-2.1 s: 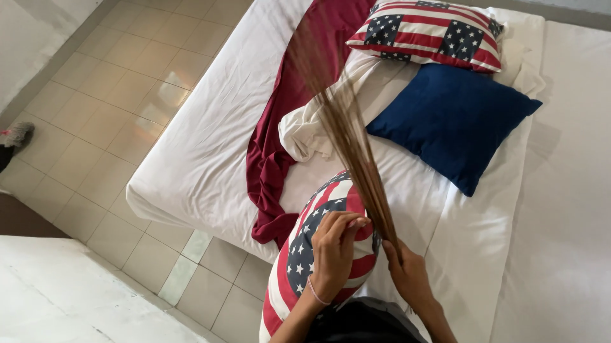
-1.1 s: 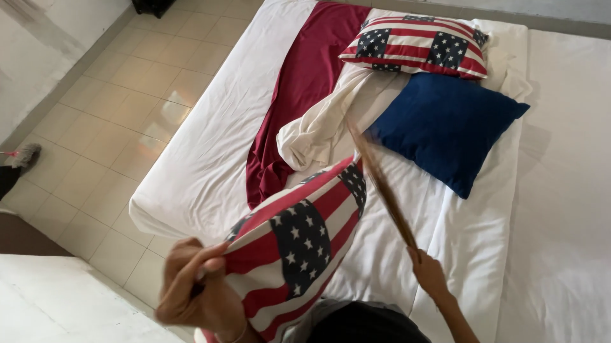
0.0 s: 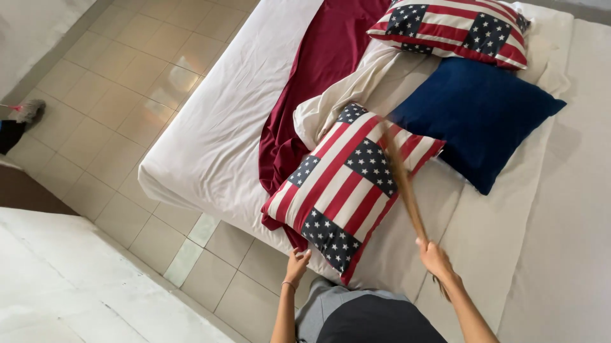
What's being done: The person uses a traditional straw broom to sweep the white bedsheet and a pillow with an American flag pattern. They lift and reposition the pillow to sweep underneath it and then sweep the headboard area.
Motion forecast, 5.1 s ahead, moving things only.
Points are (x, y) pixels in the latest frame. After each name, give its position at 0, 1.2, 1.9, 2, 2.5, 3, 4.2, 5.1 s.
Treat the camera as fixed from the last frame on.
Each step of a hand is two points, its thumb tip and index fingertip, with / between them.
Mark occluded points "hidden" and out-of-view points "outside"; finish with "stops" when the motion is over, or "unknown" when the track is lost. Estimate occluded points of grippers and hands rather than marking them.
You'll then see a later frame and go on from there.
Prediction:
straw stick broom: (409, 197) (331, 211) (297, 251) (292, 260) (360, 198) (304, 197) (466, 167) (373, 196)
American flag pillow: (349, 189) (349, 189) (349, 189) (349, 189) (344, 184) (349, 184) (344, 198) (392, 225)
left hand: (309, 251)/(298, 249) (273, 258)/(267, 258) (251, 246)/(255, 248) (245, 235)/(254, 242) (266, 198)/(262, 212) (275, 219)/(274, 215) (291, 219)/(280, 206) (358, 320)/(359, 307)
right hand: (423, 239)/(426, 256) (351, 248)/(357, 259) (327, 280)/(340, 293) (327, 286)/(343, 301) (349, 252)/(354, 275) (329, 253)/(342, 249) (470, 224)/(475, 238) (425, 223)/(429, 217)

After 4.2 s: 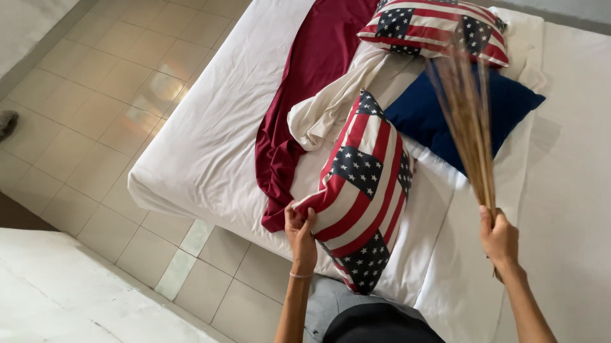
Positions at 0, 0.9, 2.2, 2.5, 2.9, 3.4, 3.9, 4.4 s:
straw stick broom: (475, 157) (388, 189) (598, 224) (573, 155) (462, 165) (405, 219) (408, 201) (361, 237)
American flag pillow: (363, 191) (413, 219) (468, 210) (401, 202) (399, 203) (399, 210) (393, 207) (393, 207)
left hand: (314, 212)/(303, 201) (380, 312)/(380, 299) outside (372, 278)/(368, 283) (373, 287)/(367, 287) (359, 307)/(356, 305) (334, 332)/(337, 331) (328, 336)/(331, 332)
right hand: (482, 210)/(486, 224) (440, 212)/(442, 206) (599, 223)/(587, 241) (561, 202)/(551, 220) (481, 220)/(482, 225) (428, 242)/(433, 257) (422, 257)/(426, 266) (410, 275)/(415, 273)

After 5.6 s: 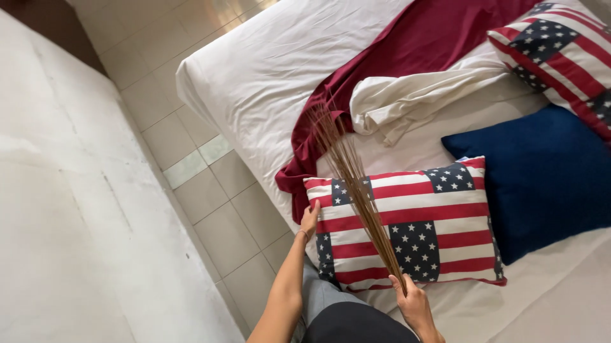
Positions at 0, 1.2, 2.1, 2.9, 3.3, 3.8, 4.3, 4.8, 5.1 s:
straw stick broom: (369, 214) (364, 210) (423, 200) (526, 241) (568, 287) (605, 288) (431, 227) (417, 209) (361, 222)
American flag pillow: (406, 229) (397, 285) (401, 308) (399, 299) (351, 299) (384, 223) (377, 213) stops
left hand: (317, 201)/(314, 207) (288, 284)/(313, 284) (304, 310)/(324, 322) (296, 319)/(310, 339) (300, 324)/(303, 330) (350, 317)/(328, 328) (305, 304)/(294, 306) (312, 303)/(300, 303) (306, 301)/(296, 303)
right hand: (391, 279)/(394, 287) (403, 302)/(408, 275) (459, 309)/(463, 284) (529, 333)/(547, 317) outside outside (453, 296)/(453, 305) (429, 268)/(428, 279) (387, 289)/(391, 302)

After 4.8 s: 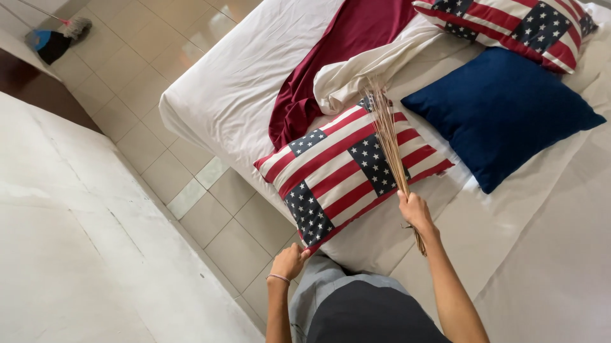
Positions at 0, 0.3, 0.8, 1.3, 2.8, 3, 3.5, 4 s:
straw stick broom: (396, 167) (350, 193) (350, 186) (322, 253) (543, 150) (592, 106) (485, 112) (485, 112)
American flag pillow: (348, 171) (348, 171) (348, 171) (348, 171) (387, 187) (391, 204) (366, 191) (368, 192)
left hand: (307, 252)/(297, 256) (302, 253)/(294, 258) (274, 229)/(273, 225) (250, 202)/(249, 201) (310, 232)/(317, 217) (308, 236)/(316, 219) (339, 117)/(322, 108) (349, 125)/(346, 115)
right hand: (401, 194)/(404, 207) (373, 227)/(380, 240) (372, 221)/(375, 228) (351, 253)/(357, 253) (518, 171)/(514, 181) (548, 142)/(549, 156) (426, 165)/(433, 141) (411, 208)/(410, 186)

